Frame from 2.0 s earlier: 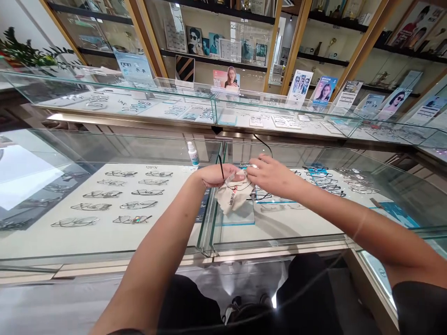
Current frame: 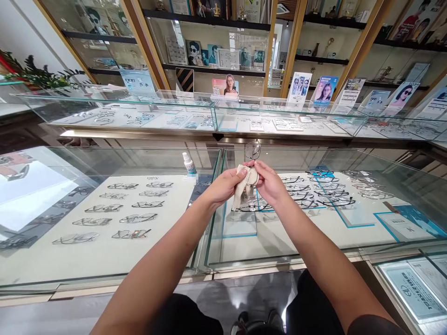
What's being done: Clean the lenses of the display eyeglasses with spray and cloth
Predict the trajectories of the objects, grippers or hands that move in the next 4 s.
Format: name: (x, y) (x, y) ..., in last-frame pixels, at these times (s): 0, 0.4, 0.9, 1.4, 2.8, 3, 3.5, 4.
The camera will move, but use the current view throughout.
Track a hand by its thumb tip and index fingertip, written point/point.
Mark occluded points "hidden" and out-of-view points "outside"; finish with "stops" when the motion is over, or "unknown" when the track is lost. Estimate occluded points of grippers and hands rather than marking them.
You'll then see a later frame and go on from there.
left hand: (249, 171)/(256, 177) (256, 177)/(257, 173) (255, 175)/(255, 170) (258, 176)/(257, 167) (254, 172)/(252, 169) (250, 168)/(249, 169) (249, 168)/(253, 175) (253, 170)/(253, 172)
right hand: (253, 162)/(249, 165) (255, 161)/(251, 164) (256, 160)/(253, 163) (254, 162)/(249, 165) (250, 165)/(250, 170) (249, 167)/(251, 173) (254, 164)/(257, 172) (251, 165)/(253, 172)

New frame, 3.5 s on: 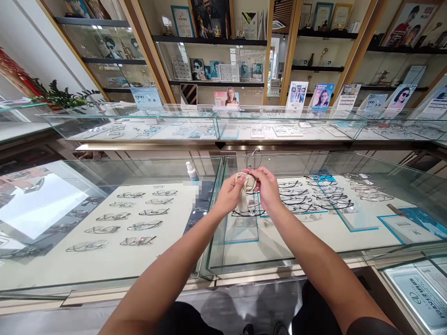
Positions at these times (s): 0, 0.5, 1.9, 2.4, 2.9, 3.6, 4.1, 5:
beige cleaning cloth: (244, 189) (240, 185) (244, 183) (243, 192) (236, 193) (212, 214) (218, 219) (238, 196)
thin black-rimmed eyeglasses: (252, 172) (249, 172) (251, 172) (251, 167) (252, 163) (238, 205) (233, 216) (248, 191)
left hand: (246, 174)/(252, 180) (250, 176)/(251, 178) (253, 182)/(254, 176) (239, 167)/(248, 174) (240, 172)/(241, 181) (231, 191)/(230, 205) (237, 206)/(228, 213) (248, 182)/(245, 187)
right hand: (251, 171)/(255, 177) (249, 172)/(251, 178) (252, 168)/(252, 173) (250, 168)/(251, 170) (249, 173)/(247, 174) (236, 228)/(231, 234) (239, 234)/(234, 241) (251, 189)/(251, 191)

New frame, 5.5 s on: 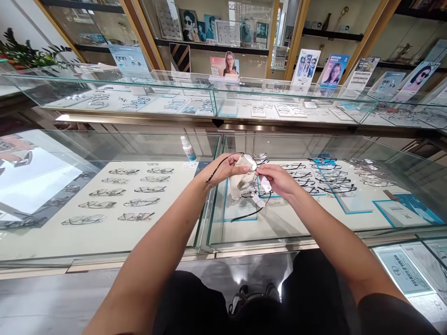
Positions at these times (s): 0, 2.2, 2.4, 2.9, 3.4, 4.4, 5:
beige cleaning cloth: (242, 179) hidden (219, 169) (216, 180) (217, 170) stops
thin black-rimmed eyeglasses: (255, 173) (271, 159) (274, 154) (272, 148) (261, 159) (261, 149) (259, 83)
right hand: (256, 170)/(257, 175) (277, 155)/(276, 155) (283, 151)/(285, 152) (288, 148)/(285, 149) (274, 159)/(268, 160) (270, 159)/(285, 140) (282, 105)/(301, 72)

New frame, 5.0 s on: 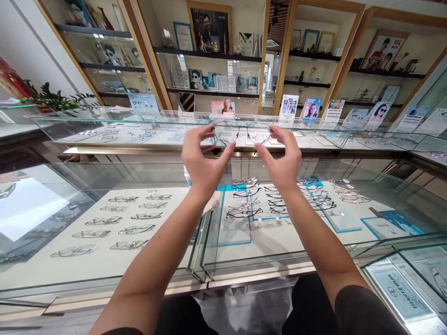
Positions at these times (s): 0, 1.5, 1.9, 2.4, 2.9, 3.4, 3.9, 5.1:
thin black-rimmed eyeglasses: (242, 133) (236, 121) (236, 122) (236, 121) (240, 121) stops
left hand: (234, 146)/(215, 129) (228, 132)/(206, 113) (230, 132)/(206, 114) (232, 134)/(207, 114) (232, 133)/(215, 118) (233, 133)/(216, 120) (233, 134)/(211, 119) (234, 135)/(215, 122)
right hand: (258, 145)/(268, 126) (259, 135)/(261, 113) (259, 135)/(260, 115) (259, 136)/(260, 115) (260, 133)/(264, 115) (261, 133)/(264, 113) (260, 134)/(261, 117) (262, 134)/(263, 113)

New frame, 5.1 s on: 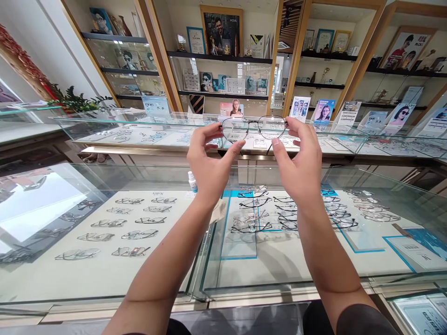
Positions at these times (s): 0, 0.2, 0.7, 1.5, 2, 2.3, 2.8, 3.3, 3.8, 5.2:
thin black-rimmed eyeglasses: (253, 128) (253, 128) (251, 128) (247, 124) (240, 128) (244, 130) (243, 130) (242, 130) (251, 142) (288, 189)
left hand: (245, 142)/(223, 127) (244, 142)/(223, 127) (243, 141)/(222, 124) (239, 142)/(216, 118) (235, 146)/(200, 117) (239, 150)/(204, 118) (235, 144)/(206, 115) (241, 144)/(211, 114) (246, 150)/(231, 122) (269, 181)/(270, 152)
right hand: (278, 142)/(280, 118) (276, 142)/(280, 118) (274, 142)/(277, 122) (274, 139)/(278, 112) (272, 133)/(270, 114) (283, 128)/(270, 121) (283, 129)/(278, 128) (279, 129)/(267, 118) (276, 134)/(269, 136) (289, 188)/(290, 185)

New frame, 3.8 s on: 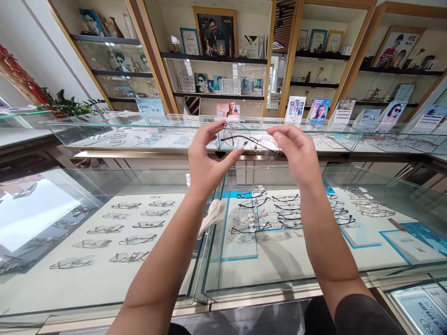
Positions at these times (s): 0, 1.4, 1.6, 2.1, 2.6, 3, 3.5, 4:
thin black-rimmed eyeglasses: (247, 143) (286, 188) (296, 184) (283, 188) (281, 193) (282, 199) hidden hidden
dark-framed eyeglasses: (244, 230) (244, 230) (244, 230) (244, 230) (244, 230) (249, 227) (241, 188) (246, 190)
left hand: (243, 151)/(227, 123) (267, 181)/(267, 152) (248, 182)/(246, 170) (237, 195)/(238, 195) (251, 220)/(250, 218) (255, 228)/(253, 230) (239, 186)/(239, 187) (245, 193)/(244, 193)
right hand: (272, 134)/(265, 137) (287, 187)/(288, 185) (293, 183)/(297, 182) (289, 179)/(291, 183) (288, 179)/(288, 182) (281, 176)/(279, 178) (250, 185)/(249, 188) (249, 191)/(250, 195)

